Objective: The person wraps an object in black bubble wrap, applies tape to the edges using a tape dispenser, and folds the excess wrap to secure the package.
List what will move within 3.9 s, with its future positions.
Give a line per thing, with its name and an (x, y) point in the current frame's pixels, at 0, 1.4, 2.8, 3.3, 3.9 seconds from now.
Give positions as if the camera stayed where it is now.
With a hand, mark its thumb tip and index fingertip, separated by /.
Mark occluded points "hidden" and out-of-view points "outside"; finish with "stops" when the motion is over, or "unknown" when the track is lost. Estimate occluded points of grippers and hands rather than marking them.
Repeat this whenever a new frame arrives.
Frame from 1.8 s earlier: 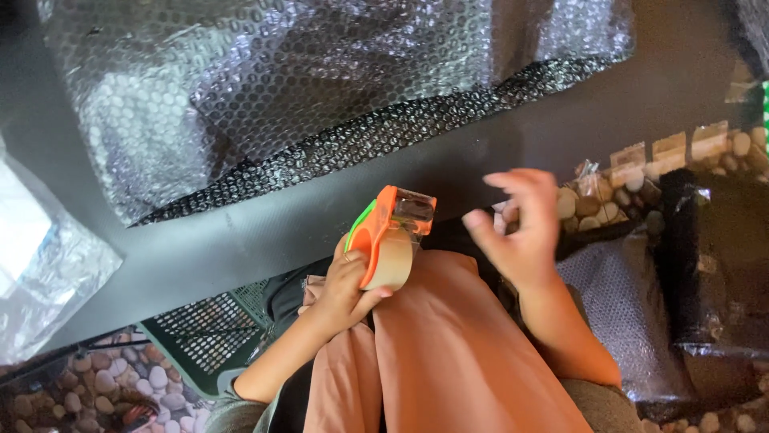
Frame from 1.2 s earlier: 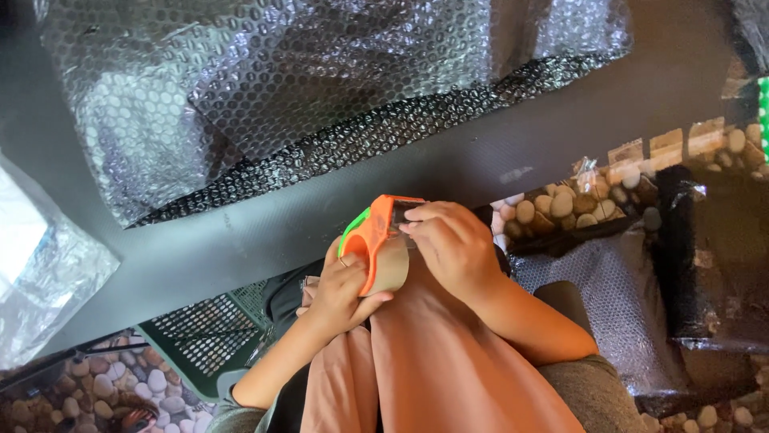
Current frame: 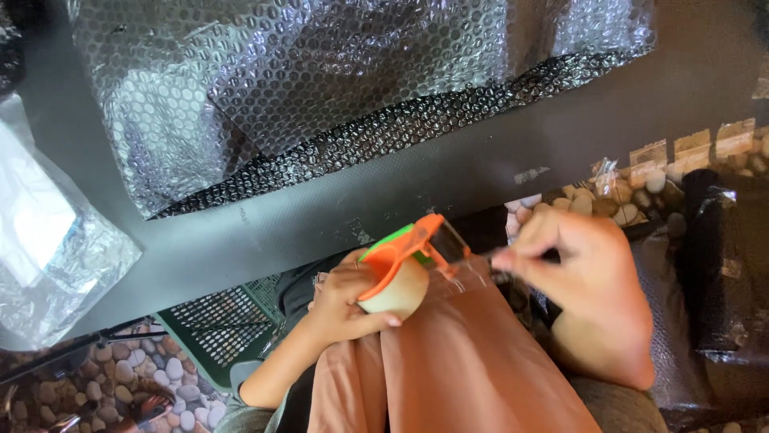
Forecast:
orange and green tape dispenser: (402, 267) (408, 259) (393, 237) (406, 261) (403, 265)
clear tape strip: (476, 265) (565, 173) (571, 176) stops
clear tape strip: hidden hidden hidden (466, 260) (471, 217)
left hand: (400, 321)/(371, 305) (394, 308)/(374, 300) (399, 290)/(377, 285) (402, 314)/(382, 301) (388, 309)/(381, 304)
right hand: (496, 258)/(530, 262) (564, 175)/(574, 196) (432, 228)/(441, 234) (480, 253)/(496, 258) (482, 208)/(502, 207)

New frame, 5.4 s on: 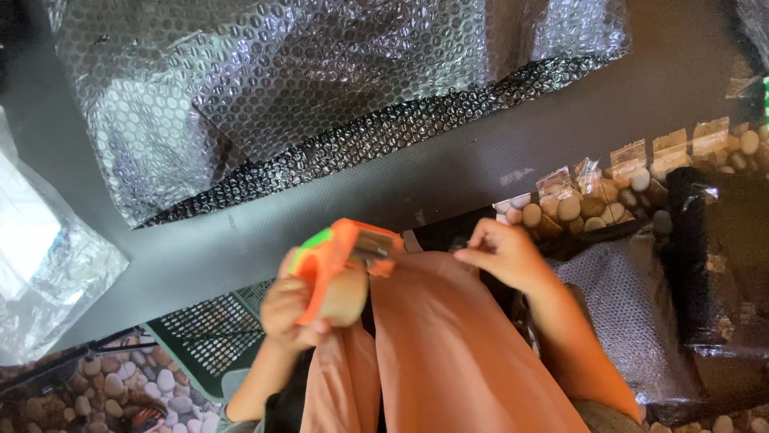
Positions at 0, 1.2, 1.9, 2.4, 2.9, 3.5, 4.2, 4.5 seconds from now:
orange and green tape dispenser: (338, 272) (35, 270) outside stops
black bubble-wrapped package: (324, 75) (324, 75) (309, 11) (269, 48) (285, 43) (284, 37) (271, 35) (280, 33)
left hand: (327, 331)/(313, 322) (65, 277)/(62, 304) (145, 177)/(128, 168) (135, 240)/(109, 235) (224, 175)/(225, 157) (251, 176)/(242, 160) (294, 147)/(286, 156) (321, 138)/(318, 128)
right hand: (460, 252)/(475, 248) (564, 151)/(586, 144) (565, 40)/outside (565, 138)/(609, 75) (345, 160)/(309, 148) (332, 142)/(300, 133) (330, 139)/(319, 116) (372, 194)/(351, 147)

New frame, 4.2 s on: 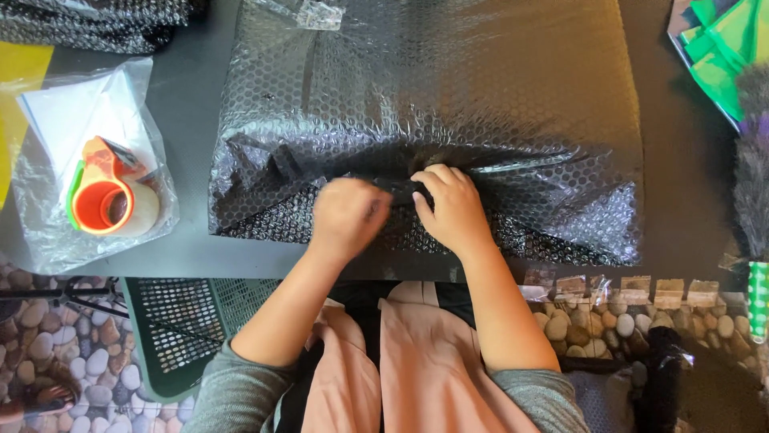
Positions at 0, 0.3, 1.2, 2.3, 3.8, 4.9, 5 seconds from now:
black bubble-wrapped package: (427, 114) (428, 114) (433, 104) (432, 90) (434, 89) (433, 96) (421, 97)
left hand: (384, 194)/(376, 199) (406, 196)/(406, 187) (401, 191)/(405, 170) (424, 162)/(429, 142) (422, 178)/(438, 154) (436, 202)/(449, 169) (435, 202)/(449, 169)
right hand: (416, 200)/(413, 179) (428, 257)/(426, 212) (436, 205)/(440, 189) (455, 155)/(449, 150) (460, 182)/(454, 153) (504, 200)/(506, 171) (614, 238)/(608, 223)

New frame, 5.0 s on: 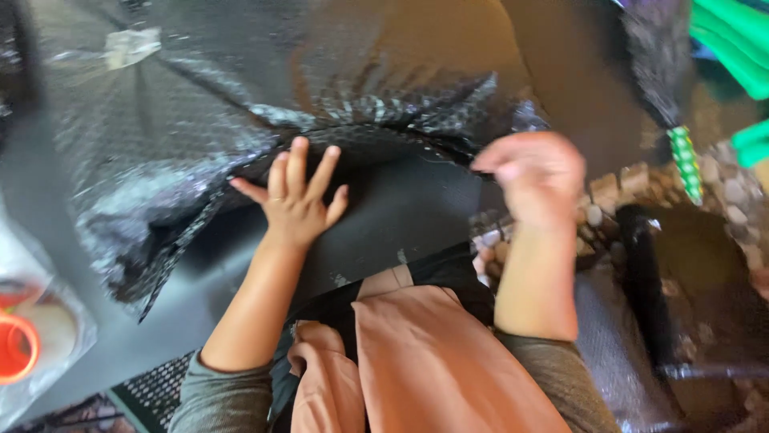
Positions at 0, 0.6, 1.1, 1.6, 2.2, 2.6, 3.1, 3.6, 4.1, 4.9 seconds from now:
black bubble-wrapped package: (282, 84) (293, 88) (293, 79) (283, 68) (272, 61) (271, 72) (308, 68) (304, 68) (311, 88) (319, 96)
clear tape strip: (634, 179) (640, 173) (649, 151) (290, 174) (238, 152) (261, 167) (238, 210) stops
left hand: (343, 186)/(339, 149) (348, 183)/(330, 149) (345, 183)/(330, 157) (329, 187)/(320, 173) (329, 186)/(321, 173) (288, 210)/(269, 190) (149, 279)/(140, 247) (200, 266)/(174, 254) (267, 317)/(252, 317) (277, 298)/(260, 292)
right hand: (511, 159)/(503, 145) (648, 182)/(630, 181) (655, 166)/(653, 156) (328, 156)/(331, 148) (309, 153)/(294, 132) (321, 150)/(312, 122) (291, 219)/(280, 190) (267, 235)/(251, 237) (328, 288)/(282, 276) (318, 265)/(311, 271)

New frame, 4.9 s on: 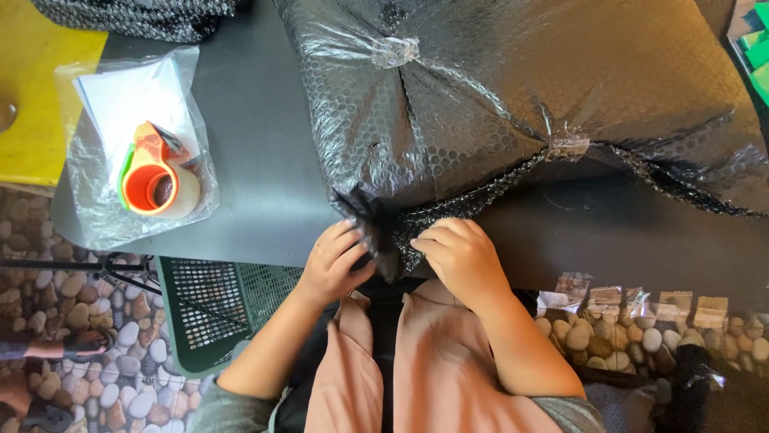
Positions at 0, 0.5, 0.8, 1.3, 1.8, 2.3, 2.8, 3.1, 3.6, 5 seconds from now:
black bubble-wrapped package: (511, 102) (512, 97) (515, 93) (531, 99) (497, 110) (503, 114) (522, 104) (517, 94) (517, 96) (438, 100)
clear tape strip: (711, 312) (711, 312) (711, 312) (711, 312) (711, 312) (768, 321) (420, 253) (389, 193) (375, 190) (236, 71)
left hand: (373, 257)/(367, 245) (386, 227)/(397, 211) (379, 221)/(355, 202) (369, 193)/(357, 190) (370, 193)/(356, 186) (377, 200)/(365, 197) (375, 195)/(360, 189) (377, 194)/(361, 189) (368, 194)/(357, 188) (355, 186)/(333, 129)
right hand: (426, 247)/(417, 249) (387, 245)/(388, 253) (368, 195)/(373, 201) (480, 209)/(481, 198) (763, 357)/(740, 350) (762, 323)/(763, 326) (422, 242)/(436, 239) (401, 185)/(408, 174) (378, 204)/(374, 163) (570, 321)/(533, 300)

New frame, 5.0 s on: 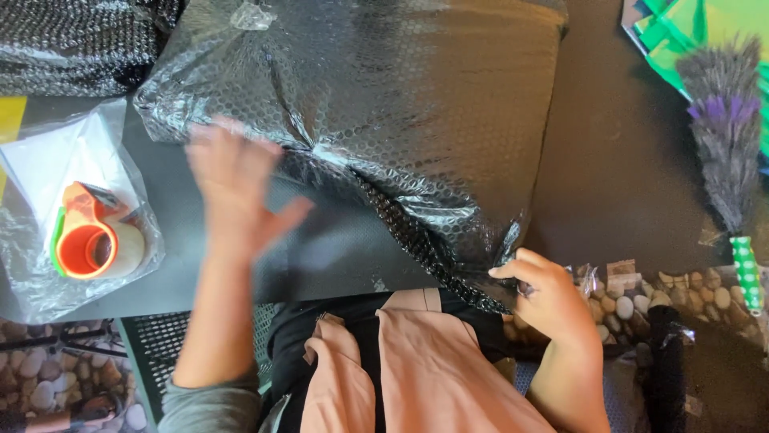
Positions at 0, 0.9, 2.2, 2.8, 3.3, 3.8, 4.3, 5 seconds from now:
black bubble-wrapped package: (373, 108) (362, 117) (360, 105) (374, 108) (375, 119) (338, 118) (340, 103) (343, 110)
clear tape strip: (621, 275) (621, 275) (621, 275) (621, 275) (613, 268) (605, 236) (427, 201) (434, 205)
left hand: (304, 202)/(269, 149) (410, 267)/(408, 267) (458, 262)/(475, 233) (482, 278)/(466, 222) (491, 278)/(469, 225) (488, 274)/(470, 221) (477, 268)/(470, 227) (468, 291)/(474, 259)
right hand: (531, 295)/(494, 282) (451, 276)/(436, 241) (458, 228)/(481, 226) (625, 254)/(641, 252) (622, 280)/(622, 282) (623, 255)/(619, 250) (438, 192)/(440, 184) (433, 213)/(431, 177)

